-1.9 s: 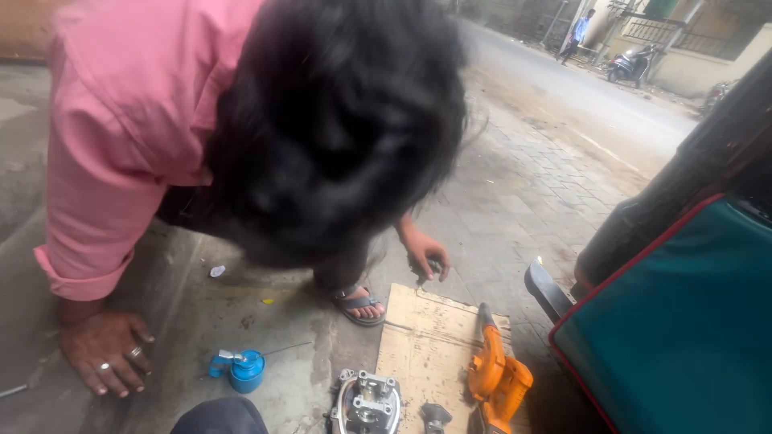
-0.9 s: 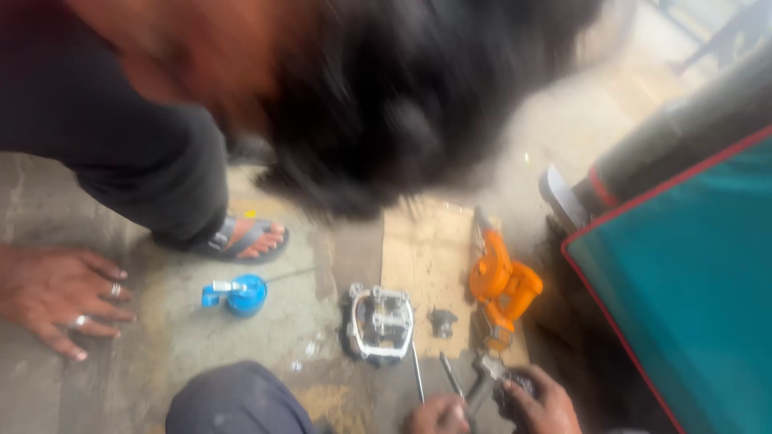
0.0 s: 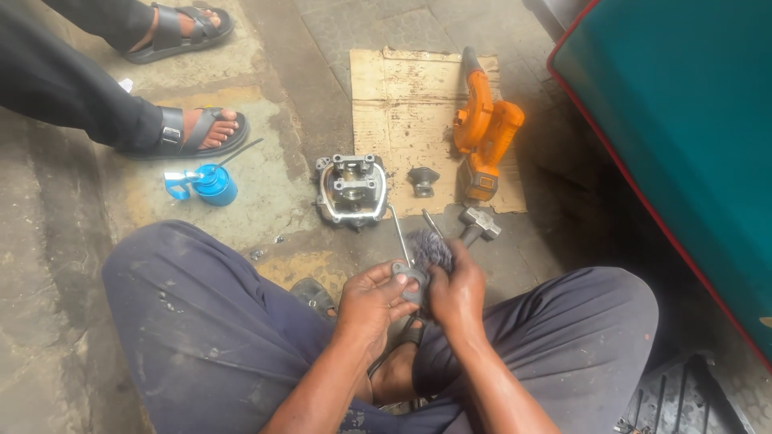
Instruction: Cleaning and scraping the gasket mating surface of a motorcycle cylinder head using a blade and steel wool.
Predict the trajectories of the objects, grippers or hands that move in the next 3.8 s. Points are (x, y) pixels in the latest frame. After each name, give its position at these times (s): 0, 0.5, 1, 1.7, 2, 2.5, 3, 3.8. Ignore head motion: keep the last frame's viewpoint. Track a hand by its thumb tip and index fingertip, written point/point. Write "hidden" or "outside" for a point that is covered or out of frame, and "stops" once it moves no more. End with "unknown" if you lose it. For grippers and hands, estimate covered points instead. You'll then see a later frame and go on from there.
dark gray steel wool wad: (431, 251) (491, 296) (379, 241) (393, 266) (395, 260) (389, 252) (433, 252) (414, 280)
flat oval gasket with center hole: (411, 281) (378, 282) (379, 281) (381, 280) (382, 279) (389, 287) (392, 271) (380, 273)
left hand: (404, 277)/(412, 265) (358, 240)/(391, 250) (348, 272)/(383, 263) (374, 265)/(378, 260) (387, 284)/(384, 272) (388, 278)/(387, 270) (393, 272)/(392, 266) (382, 277)/(380, 267)
right hand: (435, 266)/(440, 245) (488, 275)/(482, 277) (376, 238)/(384, 237) (390, 274)/(398, 253) (387, 264)/(390, 254) (395, 234)/(403, 235) (437, 237)/(429, 240) (416, 239)/(410, 255)

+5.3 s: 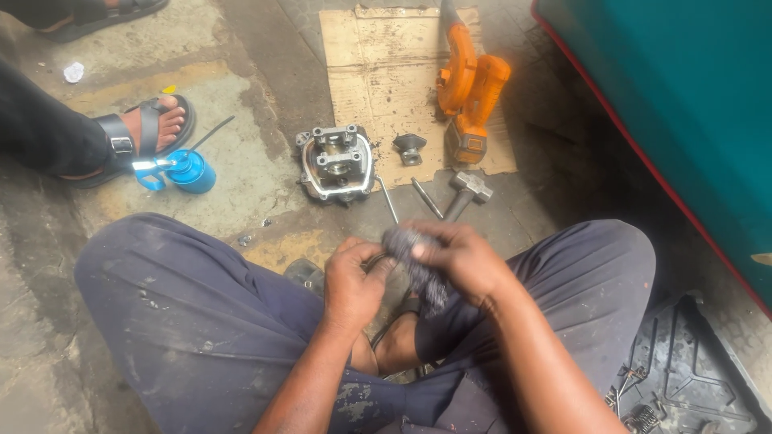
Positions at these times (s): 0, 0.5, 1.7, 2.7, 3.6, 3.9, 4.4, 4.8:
dark gray steel wool wad: (416, 263) (427, 251) (388, 277) (407, 270) (374, 225) (386, 283) (433, 329) (377, 280)
flat oval gasket with center hole: hidden hidden hidden hidden (389, 299) (382, 289) (369, 271) (368, 279)
left hand: (391, 262)/(393, 252) (395, 270)/(402, 262) (386, 269)/(386, 274) (396, 271)/(406, 256) (352, 255)/(387, 240) (328, 243)/(377, 225) (328, 225)/(394, 219) (322, 238)/(384, 230)
right hand: (416, 237)/(403, 229) (424, 223)/(425, 221) (382, 257)/(382, 243) (411, 236)/(411, 230) (372, 238)/(376, 219) (381, 281)/(383, 259) (420, 332)/(427, 300) (392, 317)/(366, 280)

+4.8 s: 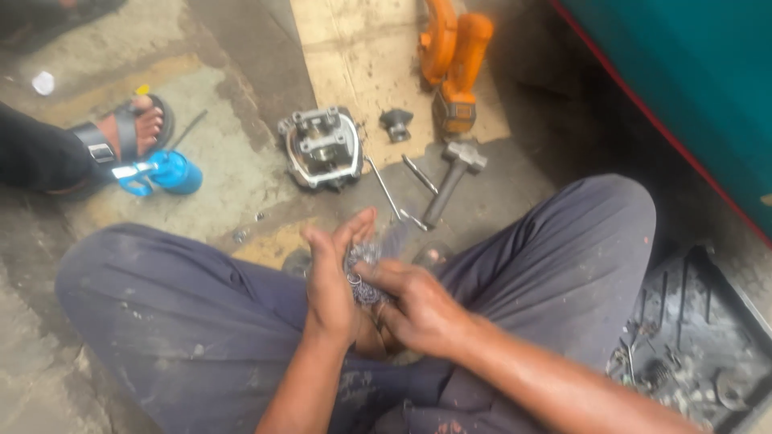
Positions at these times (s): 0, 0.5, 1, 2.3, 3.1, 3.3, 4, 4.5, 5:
dark gray steel wool wad: (368, 271) (368, 296) (424, 340) (372, 264) (365, 278) (350, 261) (400, 390) (371, 273) (436, 268)
flat oval gasket with center hole: (360, 271) (360, 281) (360, 290) hidden hidden hidden (332, 268) (344, 270) (355, 273)
left hand: (304, 236)/(370, 221) (303, 239)/(366, 218) (358, 255)/(362, 238) (340, 255)/(376, 237) (323, 245)/(367, 234) (318, 267)/(347, 241) (281, 236)/(343, 220) (329, 259)/(389, 247) (368, 262)/(379, 251)
right hand: (386, 307)/(357, 273) (378, 289)/(371, 260) (434, 311)/(427, 299) (378, 268)/(375, 253) (361, 295)/(356, 262) (355, 281)/(350, 250) (391, 359)/(376, 346) (369, 288)/(368, 264) (425, 239)/(430, 237)

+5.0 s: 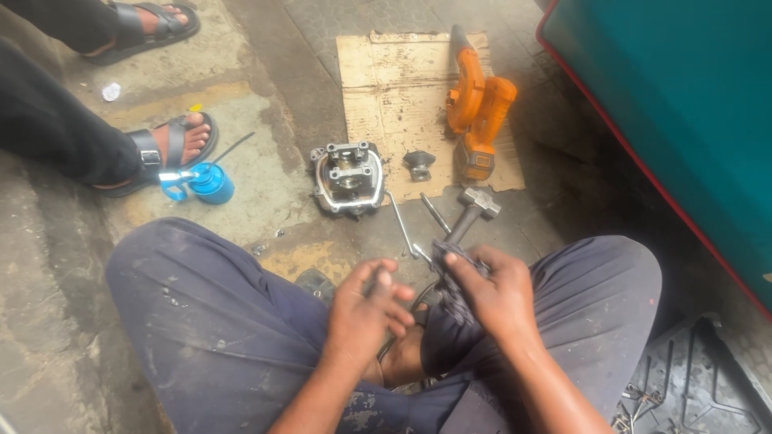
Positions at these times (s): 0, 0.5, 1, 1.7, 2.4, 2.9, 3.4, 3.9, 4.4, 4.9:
dark gray steel wool wad: (454, 289) (432, 316) (408, 330) hidden hidden (378, 290) hidden hidden hidden hidden
flat oval gasket with center hole: (375, 283) (407, 300) (420, 292) (453, 237) (443, 242) stops
small flanged intake manifold: (419, 164) (419, 164) (419, 164) (419, 164) (415, 154) (390, 165) (381, 225) (369, 261) (374, 251) (377, 257)
left hand: (389, 275)/(400, 267) (410, 293)/(424, 289) (424, 295)/(409, 307) (410, 278)/(387, 276) (404, 300)/(387, 288) (399, 318)/(386, 286) (326, 423)/(313, 409) (393, 284)/(359, 238) (383, 278)/(359, 242) (379, 282)/(373, 268)
right hand: (447, 260)/(451, 260) (431, 250)/(439, 237) (431, 289)/(424, 279) (462, 229)/(464, 230) (420, 181)/(442, 163) (402, 194)/(416, 163) (400, 237)/(407, 209) (401, 270)/(395, 256) (388, 284)/(399, 252) (388, 287)/(402, 248)

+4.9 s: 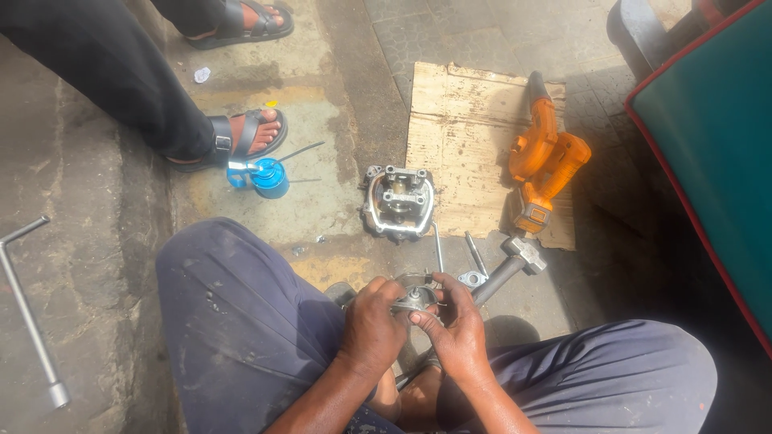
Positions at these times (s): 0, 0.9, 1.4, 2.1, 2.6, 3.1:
dark gray steel wool wad: hidden outside outside outside outside (345, 428)
small flanged intake manifold: (414, 295) (410, 301) (405, 303) (397, 279) (370, 256) (369, 255)
left hand: (404, 310)/(401, 294) (395, 303)/(402, 281) (390, 296)/(401, 286) (381, 273)/(387, 265) (376, 257)/(380, 239) (366, 270)/(372, 227)
right hand: (411, 317)/(433, 279) (412, 323)/(419, 286) (455, 294)/(450, 281) (420, 308)/(415, 301) (386, 387)/(372, 363) outside/(364, 407)

